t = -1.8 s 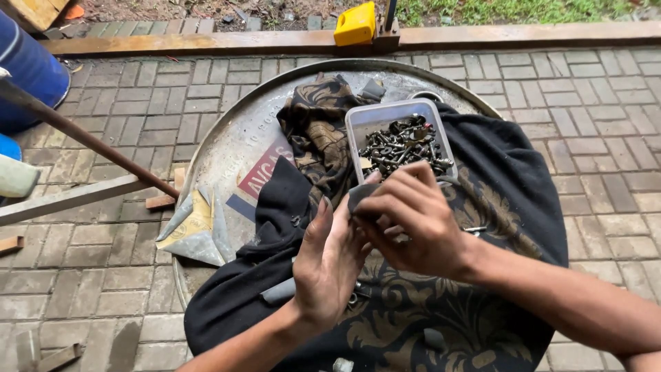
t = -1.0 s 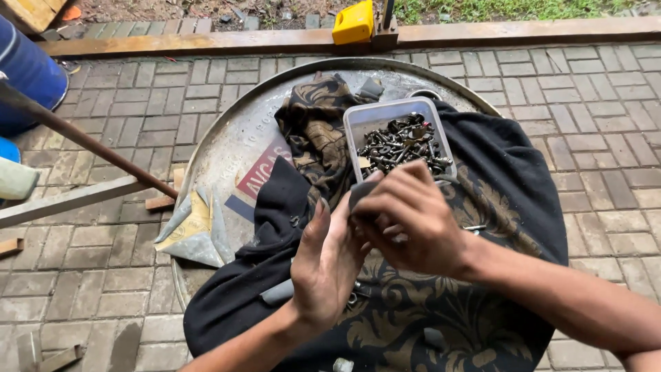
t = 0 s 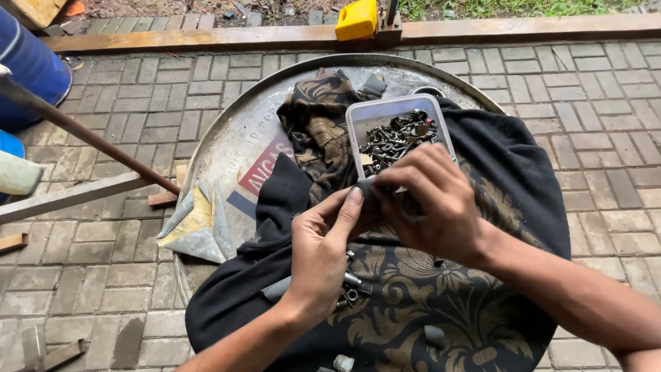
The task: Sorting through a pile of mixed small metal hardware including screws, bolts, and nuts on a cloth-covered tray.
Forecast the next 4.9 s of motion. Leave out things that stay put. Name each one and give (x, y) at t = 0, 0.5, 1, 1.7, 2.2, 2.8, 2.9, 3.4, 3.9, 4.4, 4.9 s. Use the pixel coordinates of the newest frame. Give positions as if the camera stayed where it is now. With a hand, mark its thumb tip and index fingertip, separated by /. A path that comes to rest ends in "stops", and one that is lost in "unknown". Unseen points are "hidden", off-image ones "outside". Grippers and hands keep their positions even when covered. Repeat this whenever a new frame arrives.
small gray sandpaper piece: (368, 191) (367, 194) (368, 192) (387, 223) (357, 249) (353, 251) (349, 243) (351, 247) (352, 249) (351, 249) (350, 244)
left hand: (361, 195)/(380, 186) (363, 198)/(386, 194) (363, 197)/(383, 191) (388, 216)/(389, 219) (354, 241)/(342, 238) (347, 234)/(335, 238) (348, 233)/(335, 237) (345, 244)/(338, 242) (343, 243)/(333, 250) (340, 243)/(336, 245) (340, 244)/(337, 245)
right hand: (375, 193)/(381, 182) (373, 201)/(378, 190) (373, 200)/(379, 186) (397, 144)/(387, 158) (386, 213)/(380, 204) (363, 243)/(360, 234) (358, 263)/(354, 256) (364, 263)/(363, 256) (366, 259)/(369, 249) (362, 255)/(364, 249) (357, 257)/(362, 252)

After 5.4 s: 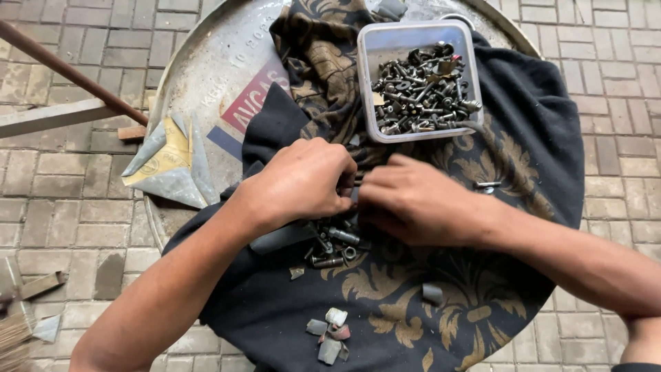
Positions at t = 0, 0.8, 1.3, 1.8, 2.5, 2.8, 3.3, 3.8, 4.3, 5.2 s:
left hand: (343, 195)/(337, 197) (343, 197)/(337, 198) (344, 196)/(338, 198) (349, 207)/(335, 199) (354, 211)/(337, 181) (358, 195)/(337, 161) (352, 193)/(329, 161) (353, 194)/(332, 160) stops
right hand: (367, 217)/(367, 206) (367, 196)/(372, 187) (370, 196)/(377, 188) (406, 155)/(407, 134) (411, 192)/(417, 177) (378, 214)/(371, 201) (374, 205)/(372, 198) (378, 211)/(366, 196) (369, 213)/(361, 207) (378, 213)/(373, 206)

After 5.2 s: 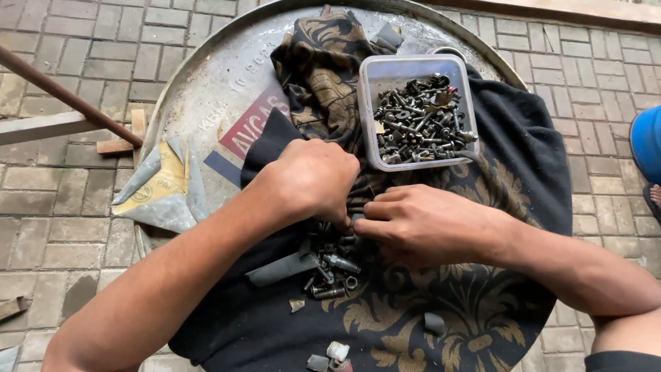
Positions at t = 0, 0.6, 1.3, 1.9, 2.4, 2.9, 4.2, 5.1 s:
small gray sandpaper piece: (357, 219) (351, 227) (354, 231) (360, 235) (360, 241) (359, 238) (355, 224) (357, 223)
left hand: (356, 222)/(336, 188) (346, 219)/(333, 188) (353, 216)/(332, 187) (345, 210)/(327, 202) (353, 219)/(334, 189) (354, 234)/(342, 187) (347, 229)/(326, 194) (350, 224)/(329, 194)
right hand: (382, 243)/(377, 235) (374, 236)/(372, 225) (374, 240)/(364, 224) (381, 226)/(374, 211) (384, 233)/(373, 224) (381, 239)/(371, 228) (378, 243)/(365, 236) (381, 230)/(377, 226)

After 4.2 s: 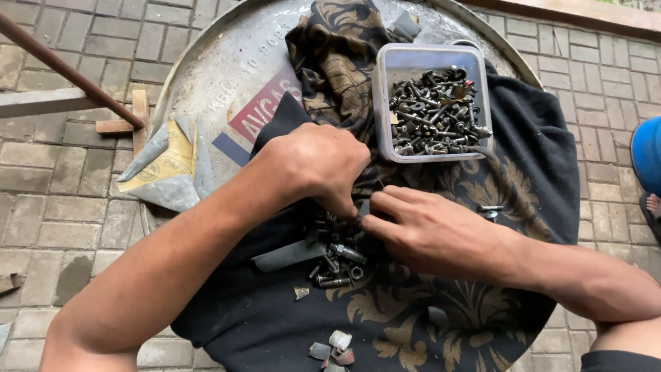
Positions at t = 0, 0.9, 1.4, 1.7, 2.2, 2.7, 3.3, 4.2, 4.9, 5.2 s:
left hand: (355, 218)/(336, 183) (359, 214)/(338, 183) (367, 206)/(349, 174) (365, 195)/(347, 173) (366, 196)/(344, 174) (364, 189)/(343, 177) (363, 191)/(340, 182) (364, 190)/(339, 182) (365, 187)/(340, 180) (361, 185)/(337, 180)
right hand: (387, 234)/(373, 227) (390, 222)/(386, 217) (387, 221)/(390, 216) (379, 223)/(391, 209) (364, 250)/(375, 234) (367, 236)/(371, 226) (379, 234)/(368, 219) (377, 239)/(373, 228) (379, 223)/(368, 202) (378, 214)/(374, 201)

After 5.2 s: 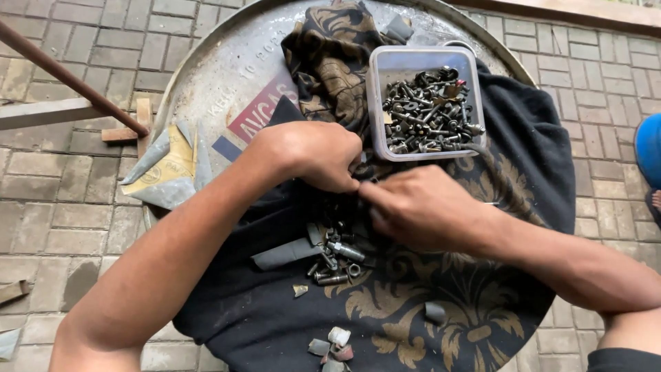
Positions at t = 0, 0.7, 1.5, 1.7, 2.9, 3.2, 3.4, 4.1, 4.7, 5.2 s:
right hand: (374, 211)/(370, 199) (371, 211)/(363, 201) (377, 212)/(369, 201) (373, 228)/(366, 220) (383, 204)/(374, 190) (387, 200)/(378, 183) (377, 227)/(371, 217) (385, 208)/(378, 193) (384, 241)/(362, 234) (393, 240)/(373, 232)

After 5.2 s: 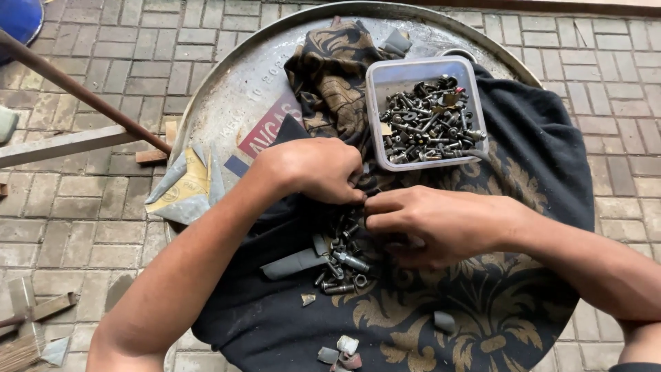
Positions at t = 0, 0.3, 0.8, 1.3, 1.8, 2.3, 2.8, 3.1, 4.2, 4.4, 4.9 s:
small gray sandpaper piece: (371, 233) (372, 227) (375, 218) hidden hidden hidden hidden hidden (378, 237) stops
right hand: (395, 249)/(375, 241) (379, 234)/(366, 234) (370, 228)/(367, 228) (384, 237)/(378, 226) (391, 237)/(374, 225) (383, 233)/(374, 229) (382, 224)/(383, 224) (388, 232)/(384, 226) (389, 223)/(384, 221) (390, 222)/(383, 222) (382, 215)/(383, 214)

